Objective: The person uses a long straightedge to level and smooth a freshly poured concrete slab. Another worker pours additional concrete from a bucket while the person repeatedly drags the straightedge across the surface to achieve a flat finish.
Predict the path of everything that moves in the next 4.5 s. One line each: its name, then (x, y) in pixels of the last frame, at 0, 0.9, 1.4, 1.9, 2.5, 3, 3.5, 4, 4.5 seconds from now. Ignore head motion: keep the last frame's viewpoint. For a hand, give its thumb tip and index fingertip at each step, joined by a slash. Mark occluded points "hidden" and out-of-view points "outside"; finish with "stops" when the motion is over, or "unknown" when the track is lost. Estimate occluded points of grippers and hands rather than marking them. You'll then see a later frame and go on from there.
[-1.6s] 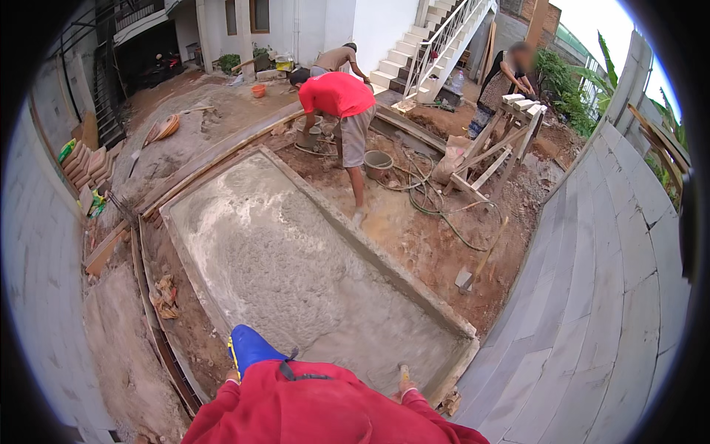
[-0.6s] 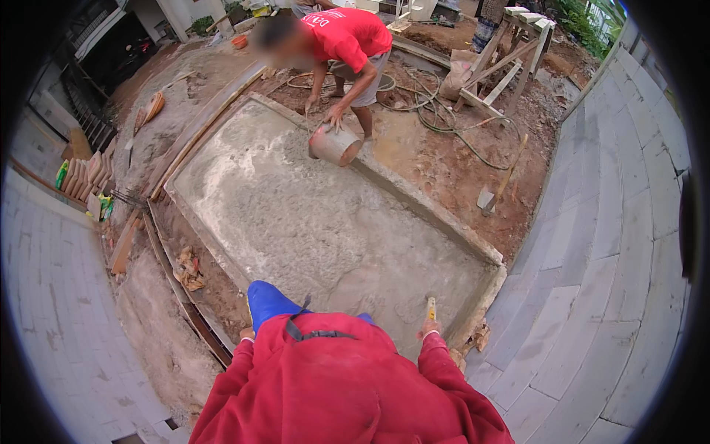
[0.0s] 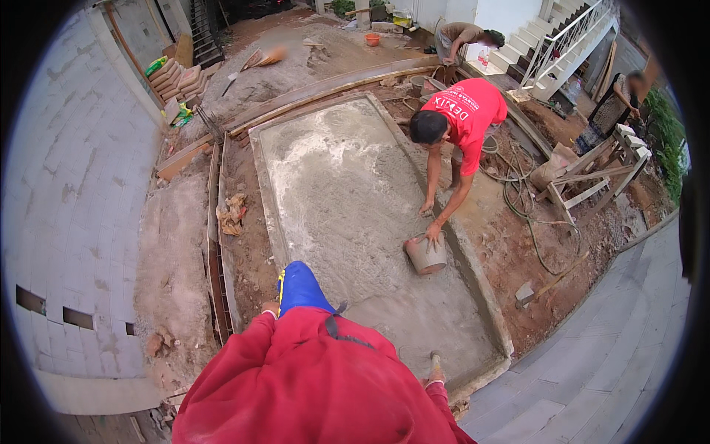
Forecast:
long hoe with white and yellow handle: (436, 364) (435, 365) (435, 366) hidden hidden (439, 346) (415, 270) (373, 282) (385, 365)
left hand: (283, 308)/(277, 309) (278, 303)/(274, 304) (337, 243)/(336, 253) outside/(547, 424) (529, 365)/(508, 364) (346, 302)/(343, 311) (399, 277)/(397, 295) (367, 276)/(370, 282) (371, 350)/(375, 351)
right hand: (433, 372)/(430, 373) (431, 372)/(426, 374) (432, 372)/(427, 375) (424, 373)/(422, 376) (428, 373)/(424, 377) (440, 352)/(440, 354) (437, 331)/(441, 327) (464, 292)/(451, 277) (465, 302)/(449, 303)

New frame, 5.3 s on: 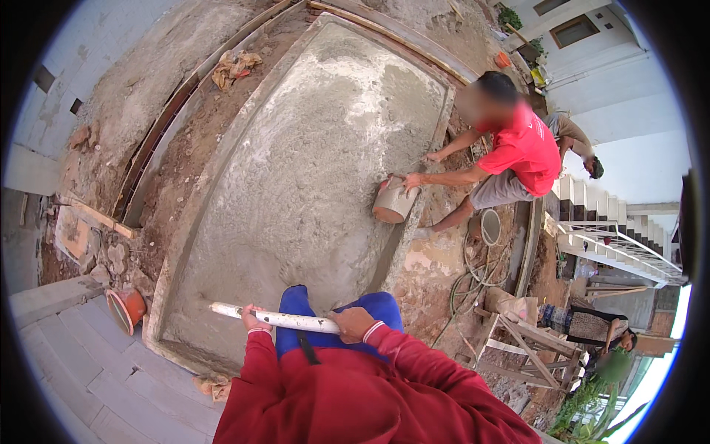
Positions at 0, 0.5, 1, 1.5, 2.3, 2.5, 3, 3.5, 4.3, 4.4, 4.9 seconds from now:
long hoe with white and yellow handle: (238, 313) (241, 273) (310, 212) (343, 224) (279, 209) (318, 189) (308, 229) (283, 251) (316, 269) (294, 286) (387, 240)
left hand: (249, 303)/(250, 308) (241, 272)/(246, 273) (322, 208)/(322, 210) (378, 213)/(378, 216) (289, 201)/(288, 203) (335, 185)/(333, 188) (343, 216)/(339, 221) (297, 243)/(297, 244) (335, 257)/(336, 259) (304, 278)/(305, 279) (406, 224)/(409, 225)
right hand: (342, 332)/(334, 319) (314, 255)/(303, 248) (383, 201)/(371, 194) (436, 221)/(423, 209) (353, 185)/(340, 180) (398, 185)/(386, 176) (403, 221)/(391, 212) (352, 221)/(339, 217) (395, 241)/(381, 236) (359, 258)/(346, 254) (458, 211)/(445, 206)

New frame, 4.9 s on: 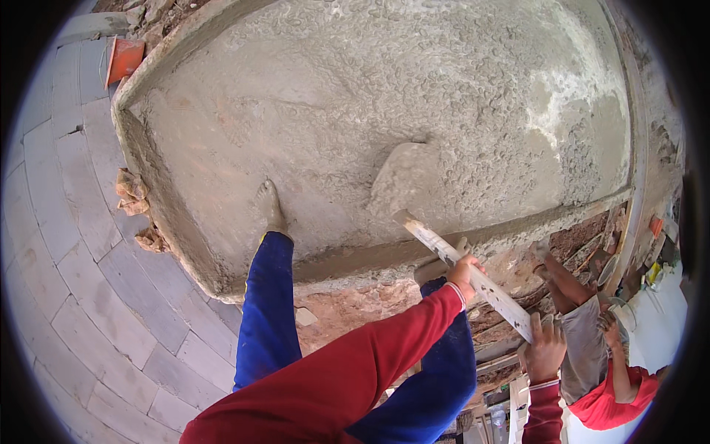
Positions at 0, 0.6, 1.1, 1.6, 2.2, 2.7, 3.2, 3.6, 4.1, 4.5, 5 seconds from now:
long hoe with white and yellow handle: (437, 245) (125, 210) (54, 139) (98, 115) (174, 239) (170, 253) (170, 261) (148, 272) (141, 270) (159, 263) (183, 240)
left hand: (475, 255)/(475, 259) (182, 209)/(183, 212) (94, 142)/(94, 146) (66, 193)/(85, 169) (81, 87)/(97, 76) (122, 58)/(125, 63) (116, 71)/(121, 72) (119, 70)/(123, 73) (119, 74)/(124, 74) (114, 83)/(127, 81) unknown
right hand: (534, 333)/(534, 312) (193, 371)/(200, 348) (28, 236)/(49, 247) (86, 111)/(135, 111) (186, 251)/(189, 247) (167, 247)/(170, 243) (183, 258)/(181, 254) (162, 273)/(157, 273) (147, 259)/(147, 258) (174, 263)/(172, 258) (201, 258)/(203, 254)

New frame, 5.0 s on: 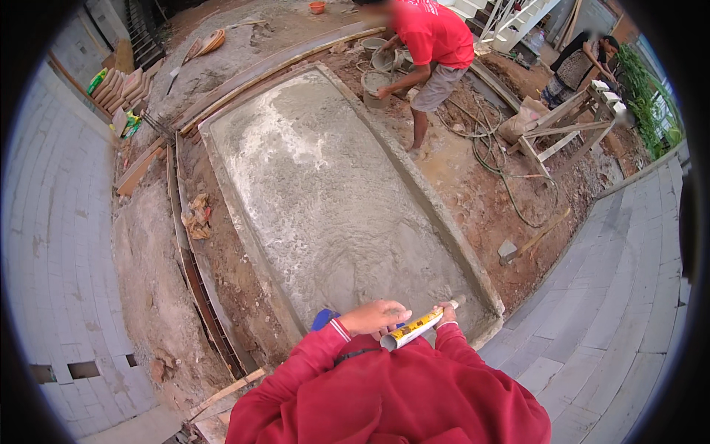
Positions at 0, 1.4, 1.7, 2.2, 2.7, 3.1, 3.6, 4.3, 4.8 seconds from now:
long hoe with white and yellow handle: (433, 317) (426, 222) (392, 174) (346, 169) (404, 194) (359, 150) (378, 216) (331, 169) (399, 245)
left hand: (406, 321)/(399, 309) (403, 184)/(410, 186) (359, 139)/(365, 141) (280, 128)/(286, 124) (373, 157)/(377, 158) (299, 125)/(305, 122) (314, 176)/(319, 173) (279, 115)/(284, 113) (318, 223)/(321, 212)
right hand: (440, 302)/(440, 304) (432, 240)/(432, 241) (399, 190)/(398, 191) (344, 156)/(342, 157) (415, 211)/(415, 213) (356, 156)/(354, 157) (374, 217)/(371, 218) (326, 160)/(323, 161) (385, 244)/(384, 248)

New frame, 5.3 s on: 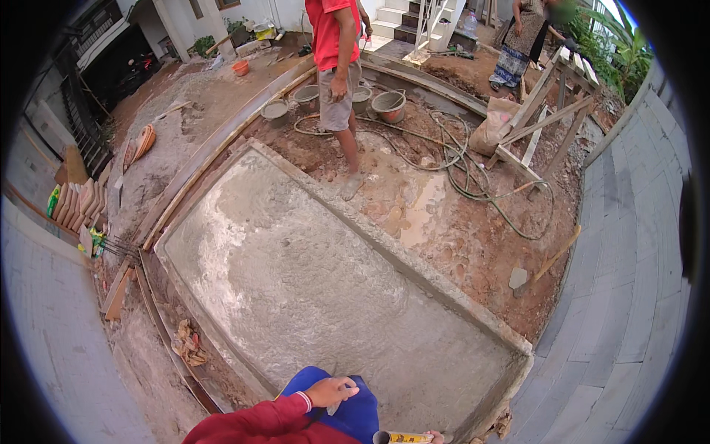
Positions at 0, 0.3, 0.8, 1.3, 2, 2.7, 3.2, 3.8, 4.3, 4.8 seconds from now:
long hoe with white and yellow handle: (419, 438) (442, 426) (487, 379) (447, 332) outside outside outside (364, 432) (314, 359) (345, 302)
left hand: (355, 390)/(353, 389) (294, 374)/(295, 376) (304, 405)/(306, 403) outside outside/(382, 440) outside outside (369, 421)/(371, 419) (319, 348)/(321, 348) (346, 284)/(349, 288)
right hand: (425, 431)/(428, 428) (445, 414)/(447, 413) (486, 376)/(488, 378) (476, 352)/(476, 349) (413, 440)/(403, 436) outside (419, 415)/(409, 412) (346, 392)/(343, 393) (326, 296)/(320, 300) (379, 237)/(370, 236)

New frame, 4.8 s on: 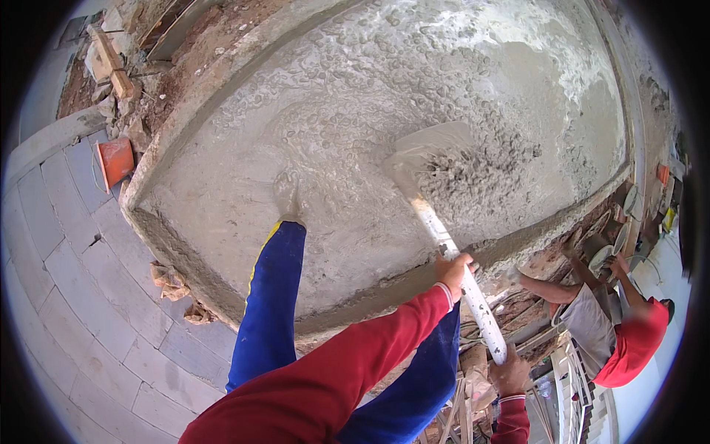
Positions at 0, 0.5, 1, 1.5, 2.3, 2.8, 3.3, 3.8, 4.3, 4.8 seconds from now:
long hoe with white and yellow handle: (437, 232) (287, 182) (442, 242) (229, 176) (450, 125) (361, 171) (429, 189) (358, 185) (442, 137) (490, 236)
left hand: (464, 253)/(455, 251) (304, 171)/(303, 173) (472, 258)/(469, 260) (252, 156)/(253, 159) (462, 135)/(454, 134) (391, 177)/(387, 180) (443, 196)/(441, 197) (396, 197)/(391, 199) (436, 128)/(432, 128) (503, 273)/(494, 266)
right hand: (495, 359)/(503, 349) (398, 230)/(396, 220) (518, 355)/(524, 341) (349, 147)/(335, 135) (519, 249)/(522, 234) (476, 268)/(479, 254) (508, 289)/(511, 276) (478, 291)/(481, 274) (512, 227)/(514, 213) (483, 371)/(494, 363)

